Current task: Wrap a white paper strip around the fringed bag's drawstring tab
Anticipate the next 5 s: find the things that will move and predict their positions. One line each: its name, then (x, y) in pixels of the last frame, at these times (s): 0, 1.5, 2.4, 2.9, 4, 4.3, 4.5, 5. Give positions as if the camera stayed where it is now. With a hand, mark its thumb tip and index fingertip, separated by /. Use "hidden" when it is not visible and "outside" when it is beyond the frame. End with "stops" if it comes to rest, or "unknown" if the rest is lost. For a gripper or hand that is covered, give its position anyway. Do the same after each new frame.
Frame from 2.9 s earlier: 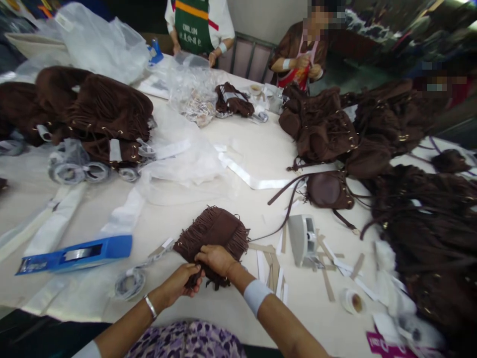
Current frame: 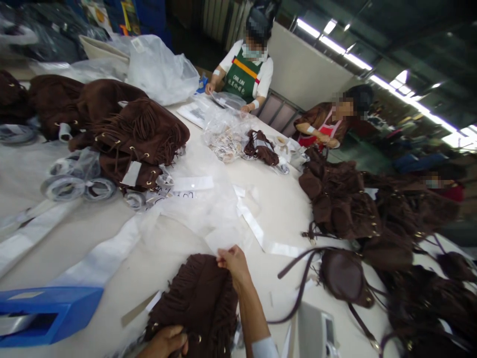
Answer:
brown fringed drawstring bag: (197, 306) (202, 317) (201, 313) stops
white paper strip: (222, 242) outside outside outside outside outside outside outside
left hand: (191, 330)/(185, 350) outside outside outside outside outside outside outside
right hand: (218, 249)/(223, 252) outside outside outside outside outside outside outside

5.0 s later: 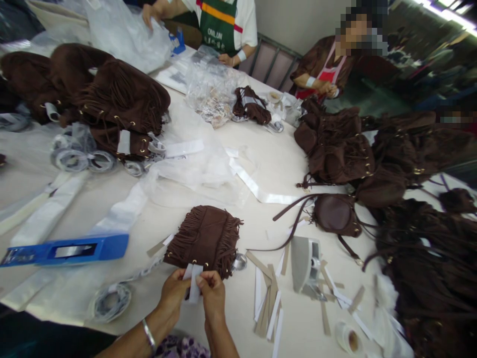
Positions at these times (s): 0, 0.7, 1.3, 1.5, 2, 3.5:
left hand: (197, 279)/(193, 275) (193, 278)/(192, 274) (192, 283)/(189, 279) (192, 281)/(191, 281) (189, 281)/(195, 282) (197, 295)/(198, 282)
right hand: (200, 279)/(202, 281) (199, 279)/(204, 272) (200, 282)/(203, 270) (200, 282)/(201, 273) (198, 273)/(197, 279) (200, 280)/(197, 280)

